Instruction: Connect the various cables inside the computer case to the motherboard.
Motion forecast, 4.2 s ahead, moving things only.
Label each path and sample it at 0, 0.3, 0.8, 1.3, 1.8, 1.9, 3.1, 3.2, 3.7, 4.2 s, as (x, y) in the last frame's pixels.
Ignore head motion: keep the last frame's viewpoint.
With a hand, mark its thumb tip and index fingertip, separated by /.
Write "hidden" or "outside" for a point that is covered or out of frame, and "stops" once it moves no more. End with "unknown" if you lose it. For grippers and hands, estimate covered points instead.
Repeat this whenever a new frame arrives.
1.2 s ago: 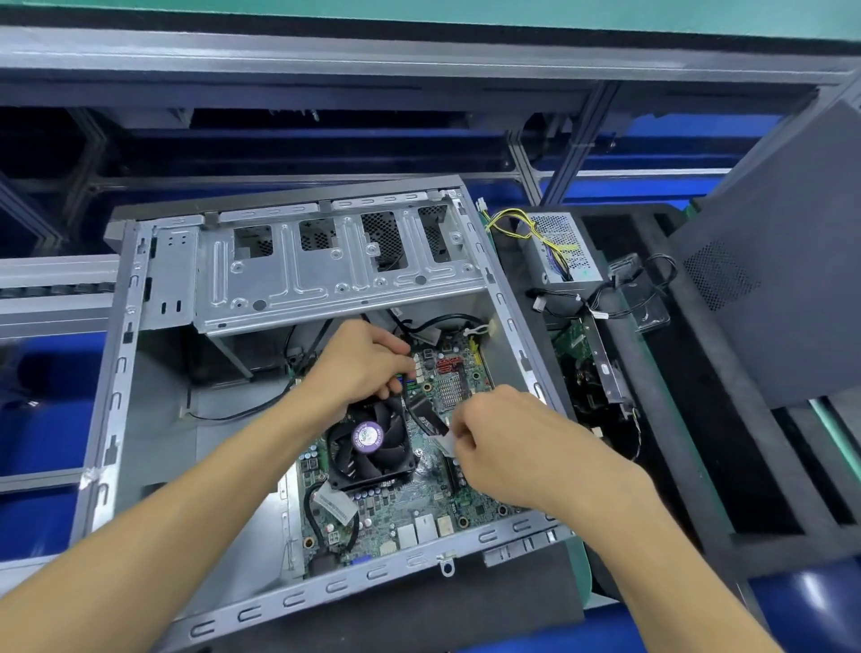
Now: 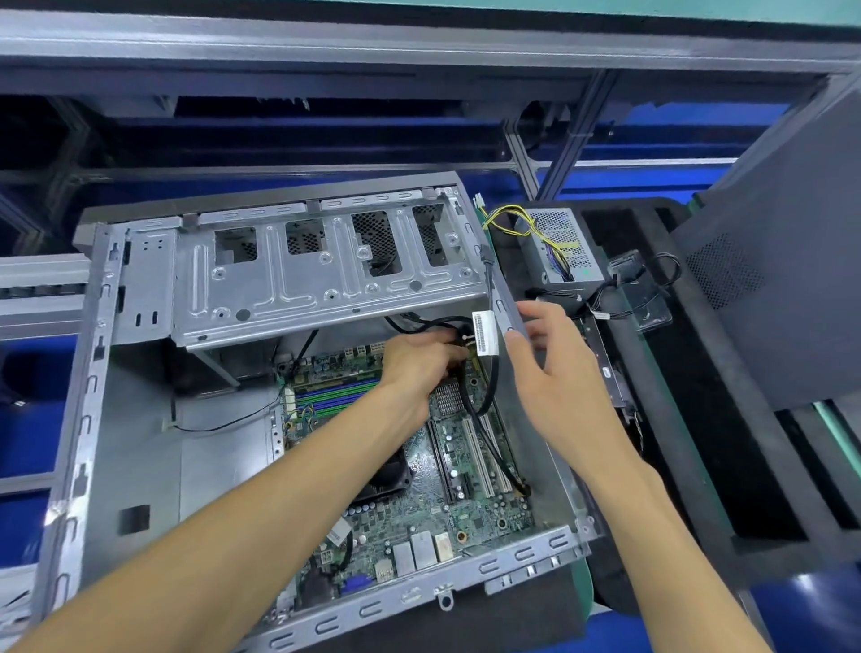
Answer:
long black cable: (495, 451) (495, 451) (495, 451) (495, 451) (495, 439) (457, 437) (439, 454) stops
left hand: (466, 356)/(458, 336) (477, 345)/(470, 333) (451, 356)/(442, 338) (426, 358)/(447, 305) (448, 342)/(452, 337) (441, 340)/(442, 344) (437, 347)/(457, 330) (438, 347)/(455, 334) (462, 336)/(458, 337) (449, 342)/(453, 330)

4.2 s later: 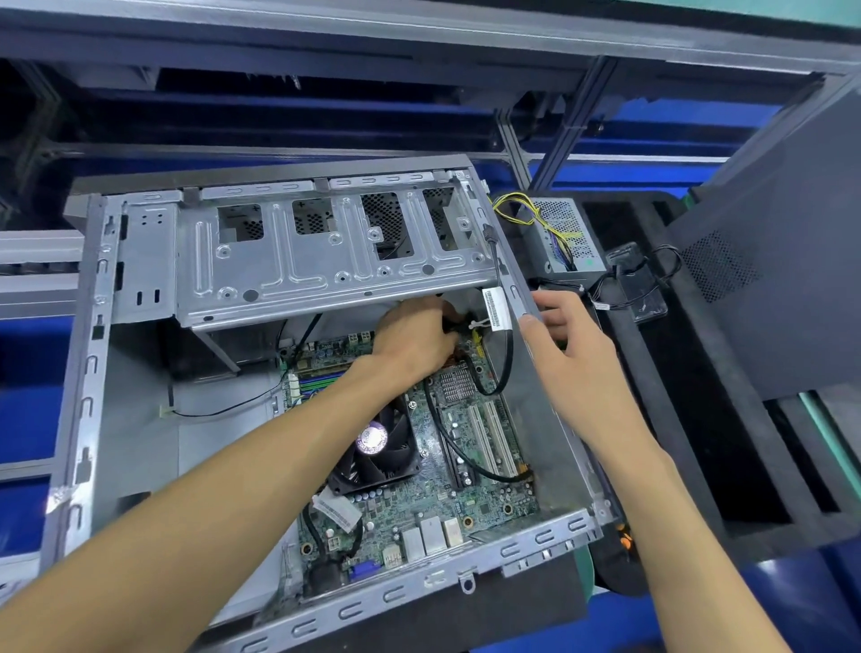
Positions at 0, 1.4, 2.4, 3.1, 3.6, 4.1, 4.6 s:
thin black wire: (235, 407) (235, 407) (247, 402) (247, 403) (281, 352) (281, 342) (279, 328)
left hand: (455, 329)/(458, 318) (477, 338)/(470, 332) (256, 460)/(264, 465) (246, 470)/(256, 473) (255, 405)/(264, 399) (275, 389)/(261, 387) (255, 361)/(252, 342)
right hand: (524, 316)/(522, 298) (523, 314)/(521, 296) (285, 357)/(303, 370) (282, 356)/(288, 360) (294, 340)/(294, 352) (362, 353)/(375, 368) (361, 335)/(362, 336)

